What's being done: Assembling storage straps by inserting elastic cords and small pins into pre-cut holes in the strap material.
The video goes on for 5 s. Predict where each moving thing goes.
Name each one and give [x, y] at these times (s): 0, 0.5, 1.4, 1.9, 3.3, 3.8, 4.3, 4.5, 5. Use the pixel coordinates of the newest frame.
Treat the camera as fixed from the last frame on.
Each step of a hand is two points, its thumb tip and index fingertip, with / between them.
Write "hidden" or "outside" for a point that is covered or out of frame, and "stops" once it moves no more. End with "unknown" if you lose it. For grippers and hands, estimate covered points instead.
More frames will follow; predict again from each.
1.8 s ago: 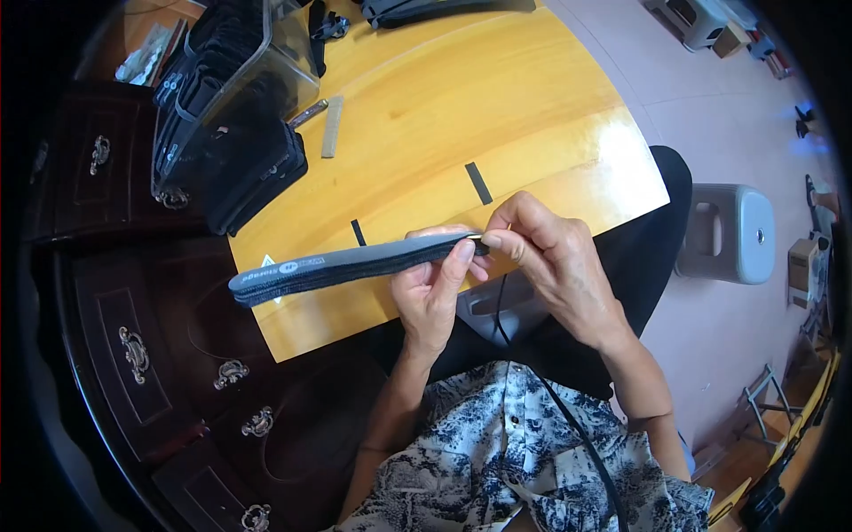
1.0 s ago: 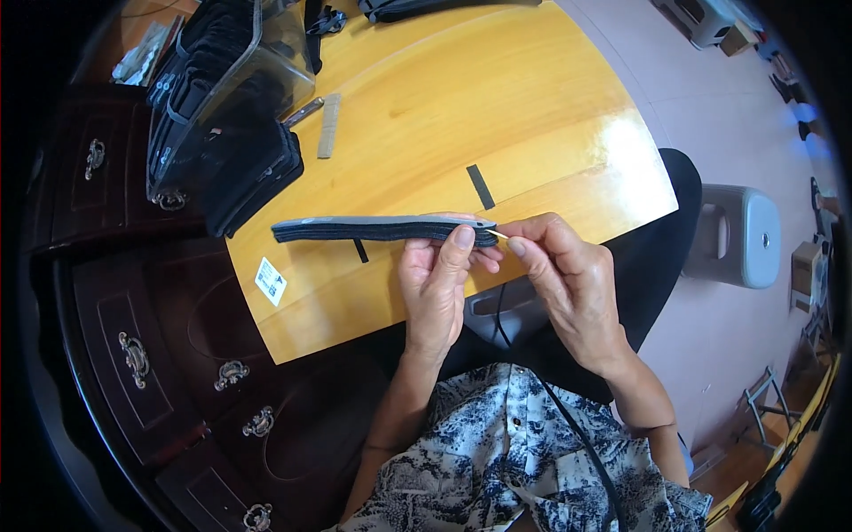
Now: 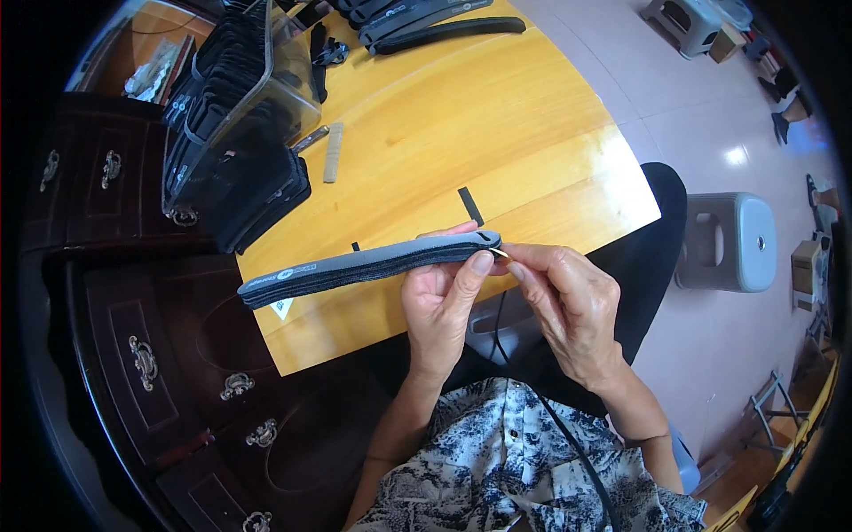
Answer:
stack of gray and black straps: [370, 266] [369, 271] [402, 247] [417, 237] [461, 193] [475, 178] [469, 182] [474, 179] [436, 179]
left hand: [481, 255]/[470, 222] [484, 257]/[471, 226] [468, 266]/[473, 238] [463, 271]/[480, 239] [486, 256]/[487, 252] [489, 267]/[484, 254] [489, 264]/[482, 263] [487, 261]/[483, 272] [431, 261]/[456, 270]
right hand: [518, 271]/[518, 253] [522, 271]/[518, 256] [515, 283]/[514, 264] [522, 290]/[521, 271] [520, 289]/[516, 257] [512, 279]/[505, 257] [501, 269]/[497, 254] [505, 265]/[499, 252] [541, 188]/[541, 183]

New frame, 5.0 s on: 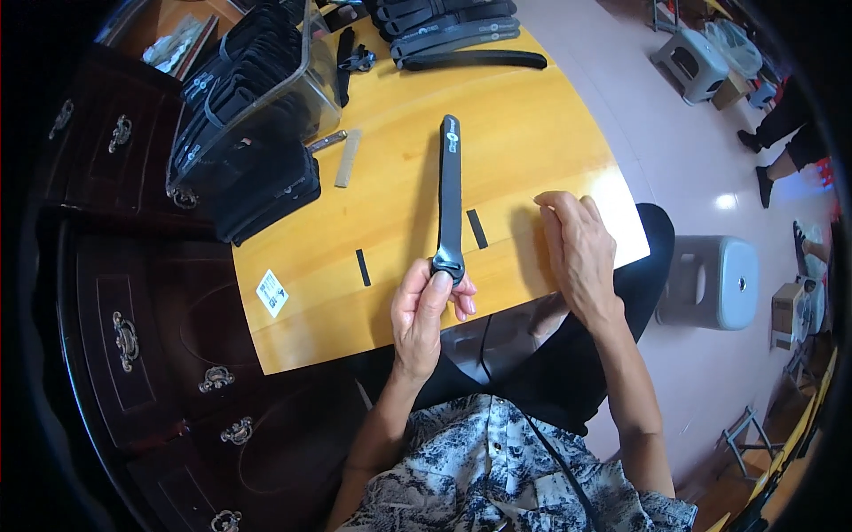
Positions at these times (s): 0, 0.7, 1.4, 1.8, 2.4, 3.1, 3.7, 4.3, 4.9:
stack of gray and black straps: [450, 197] [403, 201] [401, 226] [403, 235] [580, 343] [348, 142] [398, 142] stops
single gray and black strap: hidden hidden hidden hidden [719, 81] [791, 185] [700, 192] [496, 289] [472, 271]
left hand: [438, 274]/[459, 285] [432, 268]/[446, 283] [436, 300]/[436, 298] [409, 307]/[441, 305] [422, 430]/[435, 429] [352, 199]/[377, 214] [364, 263]/[364, 227] [505, 311]/[485, 262] [474, 219]/[472, 191]
right hand: [544, 216]/[544, 212] [454, 277]/[458, 258] [441, 303]/[466, 292] [406, 324]/[452, 291] unknown

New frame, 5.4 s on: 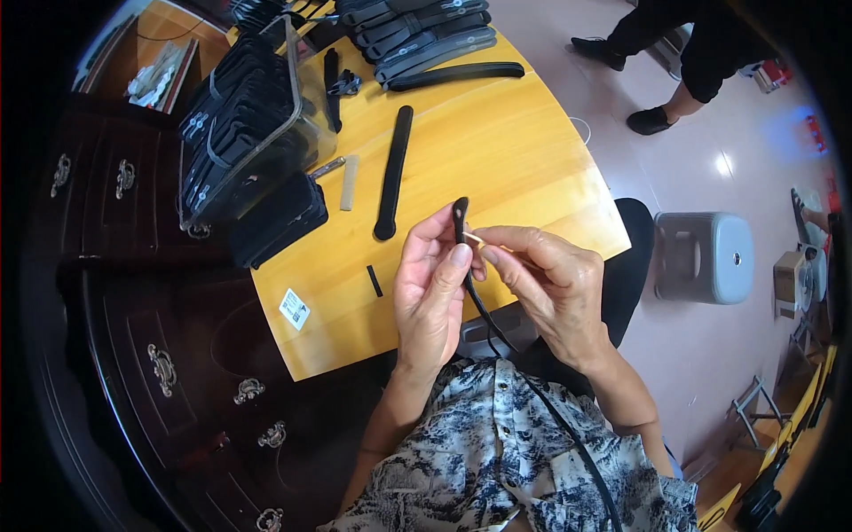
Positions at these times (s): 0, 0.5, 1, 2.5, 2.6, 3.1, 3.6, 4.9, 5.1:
wooden toothpick: [475, 239] [477, 241] [486, 234] [485, 236] [485, 232] [492, 240] [492, 250] [479, 234] [482, 233]
single gray and black strap: [473, 293] [478, 291] [461, 256] [464, 249] [463, 257] [452, 294] [441, 302] [472, 298] [475, 295]
left hand: [460, 247]/[452, 205] [470, 251]/[456, 210] [478, 253]/[453, 209] [474, 249]/[445, 201] [469, 247]/[451, 198] [470, 243]/[472, 249] [475, 247]/[475, 249] [472, 240]/[466, 234] [468, 239]/[464, 231]
right hand: [490, 258]/[483, 235] [494, 257]/[485, 234] [500, 250]/[497, 231] [498, 240]/[495, 249] [497, 242]/[502, 239] [516, 261]/[507, 247] [507, 261]/[510, 254] [494, 239]/[491, 234] [493, 235]/[488, 232]

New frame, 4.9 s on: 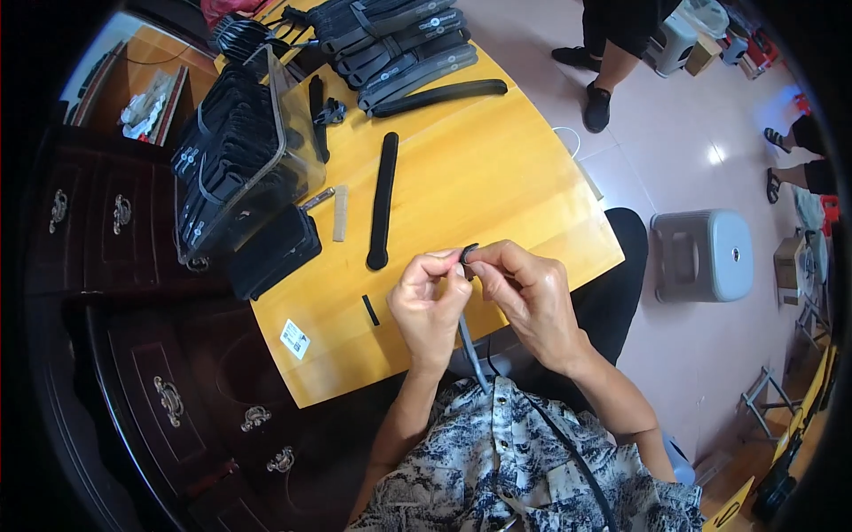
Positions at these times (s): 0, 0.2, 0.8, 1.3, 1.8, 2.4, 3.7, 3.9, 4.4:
wooden toothpick: [466, 266] [469, 263] hidden hidden [519, 208] stops
single gray and black strap: [465, 326] [468, 322] [463, 349] [435, 330] [439, 331] [438, 299] [470, 347] [474, 354] [506, 330]
left hand: [462, 268]/[457, 262] [459, 267]/[455, 259] [469, 266]/[463, 262] [433, 258]/[432, 253] [435, 264]/[431, 257] [451, 275]/[440, 265] [453, 293]/[453, 311] [452, 303]/[448, 317] [520, 321]/[525, 339]
right hand: [483, 268]/[481, 262] [482, 263]/[478, 260] [485, 271]/[486, 265] [512, 216]/[511, 208] [453, 264]/[454, 257] [454, 267]/[463, 271] [473, 291]/[478, 305] [483, 301]/[486, 312] [509, 313]/[535, 334]

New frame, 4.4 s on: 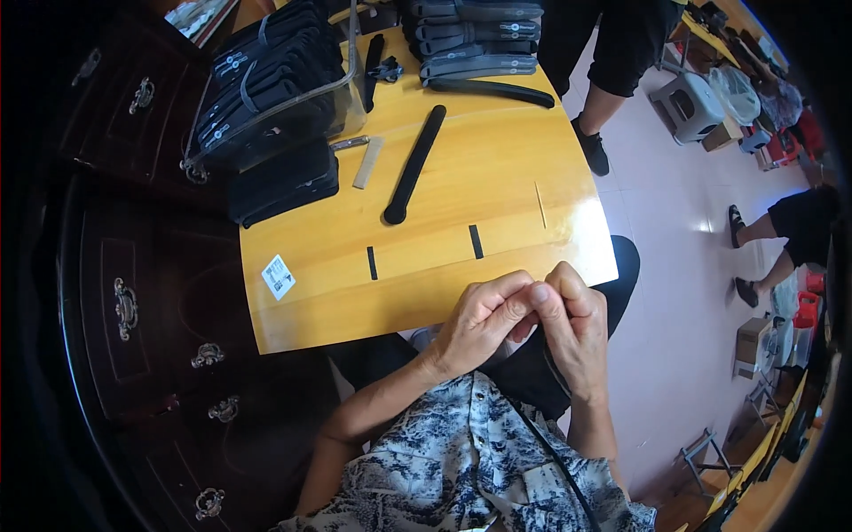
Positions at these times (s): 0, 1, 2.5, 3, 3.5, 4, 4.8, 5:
stack of gray and black straps: [415, 164] [415, 164] [415, 164] [416, 152] [397, 214] [409, 229] [392, 243] [389, 250]
wooden toothpick: [541, 205] [541, 205] hidden hidden [539, 210] [480, 312] [496, 285] [495, 288]
single gray and black strap: [529, 297] [618, 248] [558, 160] [550, 164] stops
single gray and black strap: hidden [585, 301] [500, 143] stops
left hand: [539, 295]/[535, 316] [567, 319]/[560, 339] [459, 173]/[440, 185] [406, 199]/[387, 187] [398, 247]/[412, 244] [463, 281]/[450, 246] [472, 282]/[460, 243] [470, 283]/[456, 245]
right hand: [531, 284]/[546, 312] [656, 214]/[647, 227] [528, 188]/[533, 185] [530, 208]/[538, 196] [563, 221]/[566, 220] [506, 332]/[510, 307] [516, 325]/[516, 288] [518, 328]/[515, 288]

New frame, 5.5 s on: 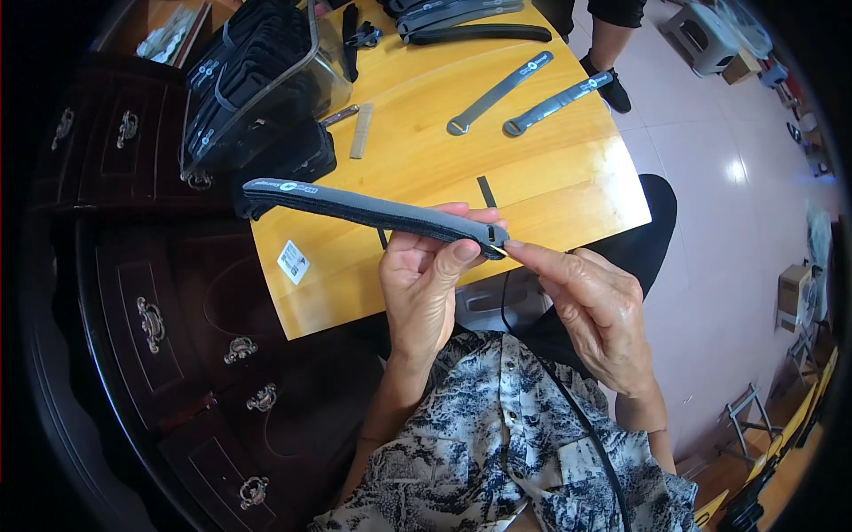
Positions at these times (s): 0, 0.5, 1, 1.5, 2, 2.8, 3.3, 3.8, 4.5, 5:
stack of gray and black straps: [375, 213] [381, 205] [374, 208] [367, 221] [358, 258] [364, 266] [341, 229] [365, 225] [366, 216] [353, 213]
wooden toothpick: [497, 249] [502, 246] [502, 243] [513, 257] [506, 260] [485, 255] [501, 230] [496, 235] [482, 233] [480, 234]
left hand: [469, 239]/[458, 203] [473, 232]/[462, 202] [475, 233]/[463, 201] [477, 243]/[462, 206] [474, 257]/[450, 221] [462, 248]/[425, 215] [484, 247]/[461, 215] [490, 238]/[484, 199] [470, 227]/[481, 197] [471, 228]/[477, 198]
right hand: [543, 292]/[523, 245] [552, 288]/[524, 237] [549, 288]/[522, 234] [528, 283]/[527, 252] [527, 276]/[520, 268] [511, 261]/[479, 269] [519, 253]/[517, 233] [528, 267]/[519, 229] [506, 255]/[502, 228] [499, 251]/[497, 229]

